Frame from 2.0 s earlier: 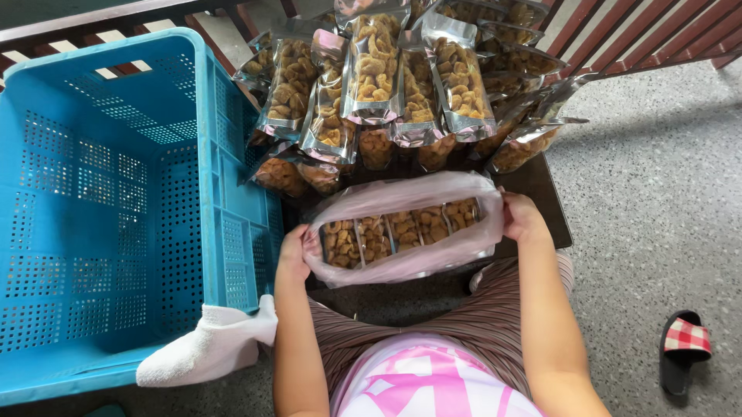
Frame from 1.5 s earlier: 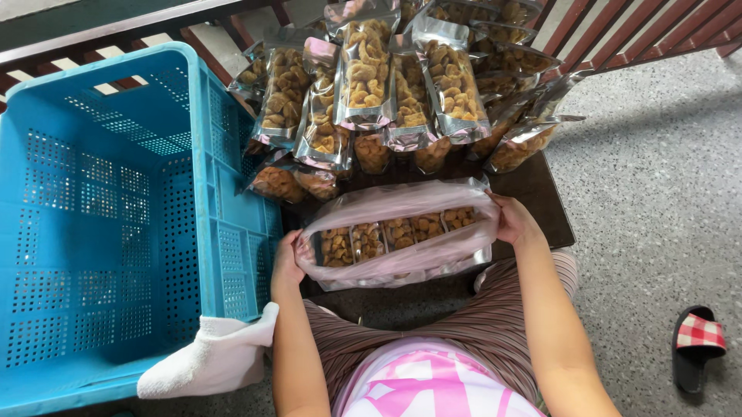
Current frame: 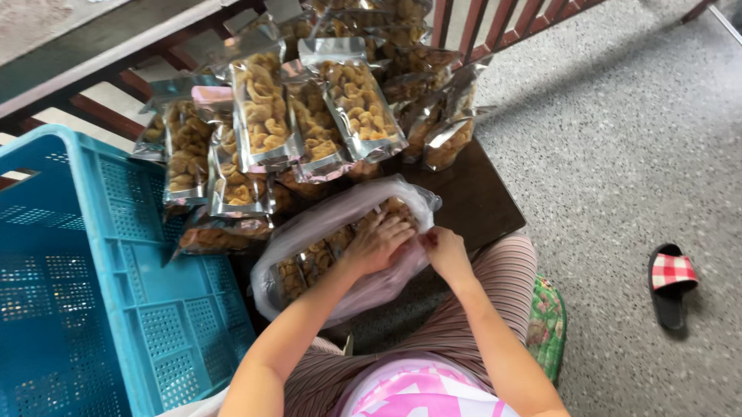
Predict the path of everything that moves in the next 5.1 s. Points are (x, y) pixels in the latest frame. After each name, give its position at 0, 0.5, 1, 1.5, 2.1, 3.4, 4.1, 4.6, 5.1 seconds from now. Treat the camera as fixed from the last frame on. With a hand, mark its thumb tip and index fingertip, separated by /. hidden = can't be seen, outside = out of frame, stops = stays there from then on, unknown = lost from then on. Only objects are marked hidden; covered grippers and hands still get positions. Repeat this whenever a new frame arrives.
translucent plastic bag of snack pouches: (342, 249) (337, 247) (345, 249) (359, 249) (358, 252) (352, 256) (351, 254) (355, 247) (359, 244)
left hand: (399, 242)/(414, 229) (402, 251)/(406, 241) (390, 238)/(394, 226) (277, 301)/(283, 299) (282, 283)/(277, 281) (293, 300)/(298, 313) (269, 282)/(272, 280) (237, 285)/(258, 281) (264, 245)/(274, 260)
right hand: (420, 238)/(424, 236) (418, 235)/(400, 226) (464, 228)/(454, 233) (455, 230)/(442, 223) (322, 316)/(291, 296) (319, 310)/(293, 293) (424, 229)/(428, 225) (456, 194)/(458, 183) (421, 151)/(414, 160)

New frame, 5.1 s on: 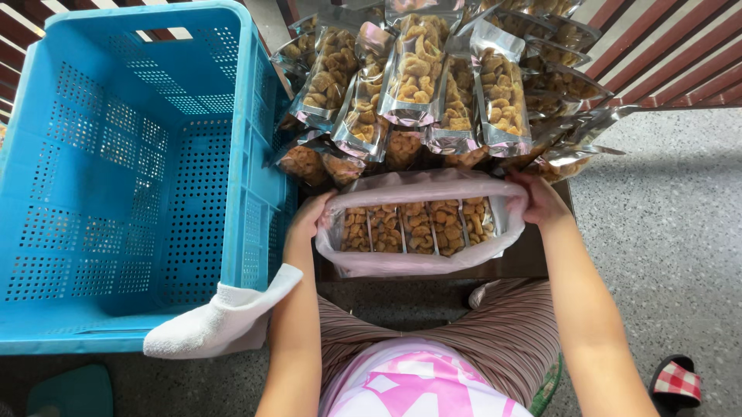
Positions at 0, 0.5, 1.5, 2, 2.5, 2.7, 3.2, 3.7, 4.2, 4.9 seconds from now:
silver snack pouch: (501, 93) (501, 93) (501, 93) (501, 93) (501, 93) (501, 93) (501, 93) (501, 93) (501, 93) (535, 100)
left hand: (329, 187)/(331, 205) (328, 196)/(325, 210) (325, 206)/(326, 200) (322, 226)/(328, 230) (341, 249)/(346, 262) (336, 242)/(343, 256) (333, 207)/(315, 202) (316, 204)/(310, 219) (319, 203)/(326, 216) (375, 203)/(372, 183)
right hand: (518, 166)/(505, 171) (516, 183)/(511, 195) (365, 283)/(350, 243) (364, 275)/(349, 240) (364, 258)/(350, 242) (366, 258)/(354, 242) (505, 212)/(517, 207) (529, 200)/(515, 204) (527, 202)/(517, 205) (552, 149)/(583, 134)

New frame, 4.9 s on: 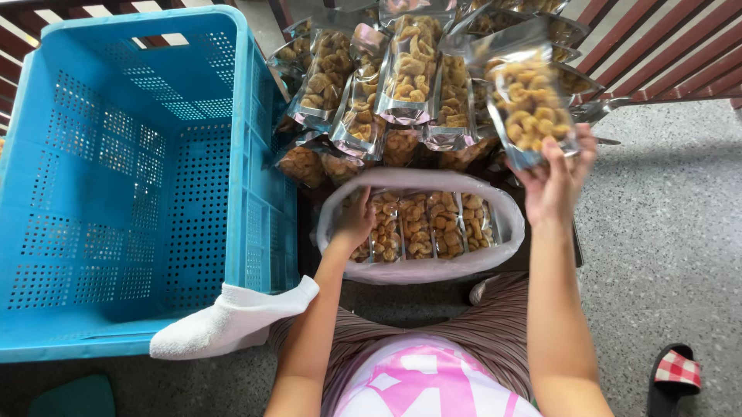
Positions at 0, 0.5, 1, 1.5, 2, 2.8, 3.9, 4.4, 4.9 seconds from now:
silver snack pouch: (527, 98) (429, 225) (386, 223) (387, 225) (397, 244) (388, 231) (368, 222) (376, 216) (394, 223)
silver snack pouch: (453, 96) (453, 96) (453, 96) (454, 93) (465, 112) (491, 177) (466, 225) (463, 209) (473, 213)
silver snack pouch: (410, 63) (410, 63) (410, 63) (410, 63) (410, 63) (441, 217) (419, 232) (422, 222) (432, 217)
left hand: (375, 206)/(370, 185) (378, 261)/(381, 250) (400, 214)/(363, 180) (403, 234)/(370, 193) (401, 230)/(373, 194) (483, 267)/(482, 225) (394, 226)/(381, 199) (393, 218)/(371, 188) (395, 211)/(373, 198)
right hand: (546, 145)/(576, 130) (453, 202)/(457, 180) (383, 182)/(393, 172) (468, 122)/(489, 133) (487, 145)/(492, 135) (534, 228)/(585, 207) (463, 222)/(480, 191) (431, 241)/(450, 210) (433, 246)/(437, 213)

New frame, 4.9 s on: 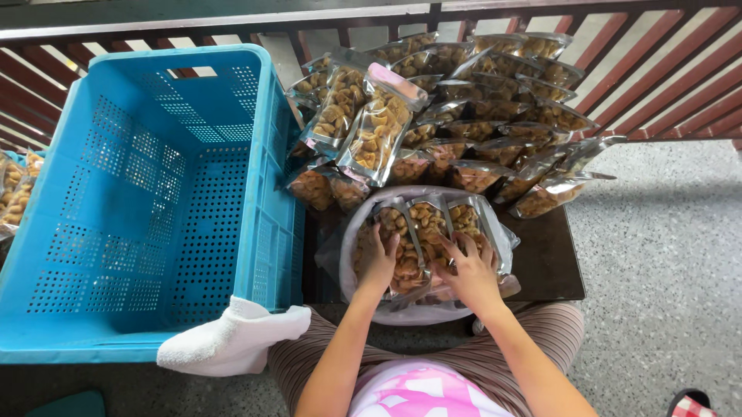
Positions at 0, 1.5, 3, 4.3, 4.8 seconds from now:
silver snack pouch: (397, 246) (360, 239) stops
silver snack pouch: (473, 237) hidden (422, 242) stops
silver snack pouch: (434, 241) hidden (398, 242) (385, 240) (385, 240)
silver snack pouch with pink top: (378, 125) (411, 252) (468, 244) stops
silver snack pouch: (339, 104) (339, 104) (346, 104) (563, 266) (489, 246)
left hand: (398, 234)/(378, 222) (393, 242)/(399, 241) (365, 143)/(324, 107) (479, 241)/(504, 211) (463, 206)/(464, 204)
right hand: (434, 269)/(438, 237) (445, 218)/(465, 192) (382, 249)/(403, 215) (571, 305)/(581, 252) (502, 289)/(520, 248)

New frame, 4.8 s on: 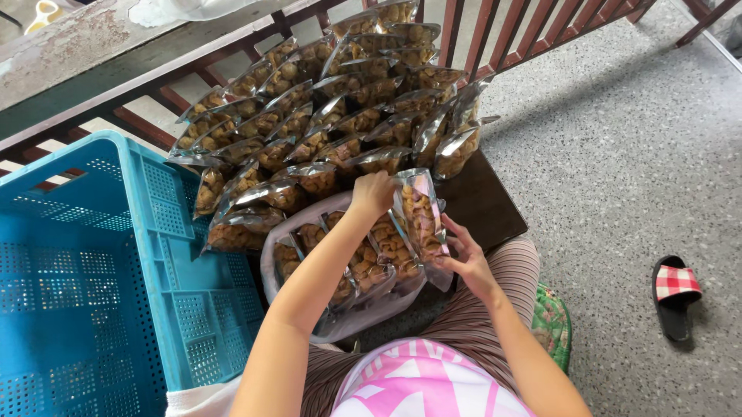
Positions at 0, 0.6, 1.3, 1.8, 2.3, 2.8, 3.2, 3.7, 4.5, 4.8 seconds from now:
translucent plastic bag of snack pouches: (348, 264) (348, 264) (351, 261) (362, 262) (357, 256) (355, 251) (345, 255) (333, 260) (366, 237) (370, 253)
silver snack pouch: (422, 222) (413, 235) (415, 240) (420, 239) (394, 217) stops
left hand: (386, 193)/(387, 191) (399, 184)/(400, 181) (410, 195)/(413, 184) (425, 247)/(410, 206) (338, 239)/(325, 224) (283, 298)/(280, 289) (296, 307)/(286, 291) (254, 288)/(260, 280) (284, 276)/(283, 273) (284, 287)/(269, 276)
right hand: (438, 263)/(444, 217) (418, 241)/(427, 229) (410, 210)/(435, 201) (438, 260)/(443, 254) (442, 222)/(441, 221) (449, 214)/(453, 201) (333, 308)/(321, 284) (407, 239)/(407, 235) (299, 310)/(293, 312) (365, 329)/(359, 315)

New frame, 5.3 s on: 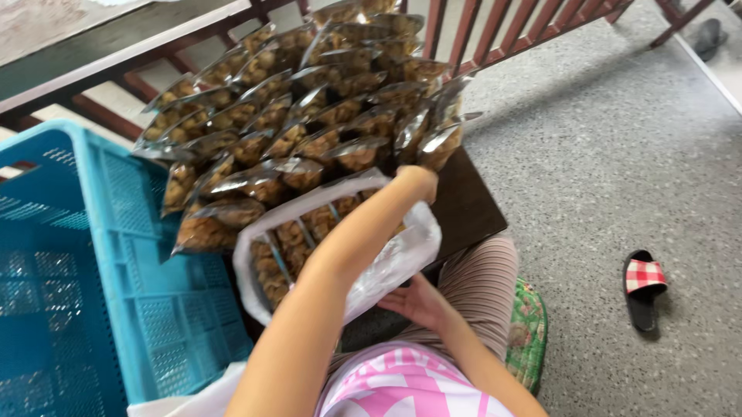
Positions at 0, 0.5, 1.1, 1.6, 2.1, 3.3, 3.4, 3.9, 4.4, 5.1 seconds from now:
translucent plastic bag of snack pouches: (336, 249) (336, 258) (330, 255) (336, 247) (333, 244) (350, 255) (350, 255) (341, 260) (329, 263) (329, 263)
silver snack pouch: (441, 146) (441, 146) (441, 146) (441, 146) (441, 146) (436, 152) (452, 157) (387, 237) (314, 261) (295, 275)
silver snack pouch: (234, 214) (234, 214) (234, 214) (234, 214) (234, 214) (234, 214) (234, 214) (234, 214) (234, 214) (242, 236)
left hand: (441, 183)/(438, 181) (438, 202)/(433, 201) (388, 260)/(403, 235) (268, 278)/(224, 272) (224, 259)/(233, 265) (283, 272)/(277, 268) (291, 266)/(288, 253) (343, 337)/(328, 318) (290, 300)/(286, 270) (321, 287)/(305, 270)
right hand: (407, 267)/(384, 275) (407, 259)/(393, 257) (419, 238)/(420, 230) (435, 199)/(424, 197) (424, 170)/(414, 177) (449, 149)/(445, 135) (473, 135)/(464, 135) (374, 175)/(357, 173) (290, 212)/(286, 207) (256, 226)/(249, 217)

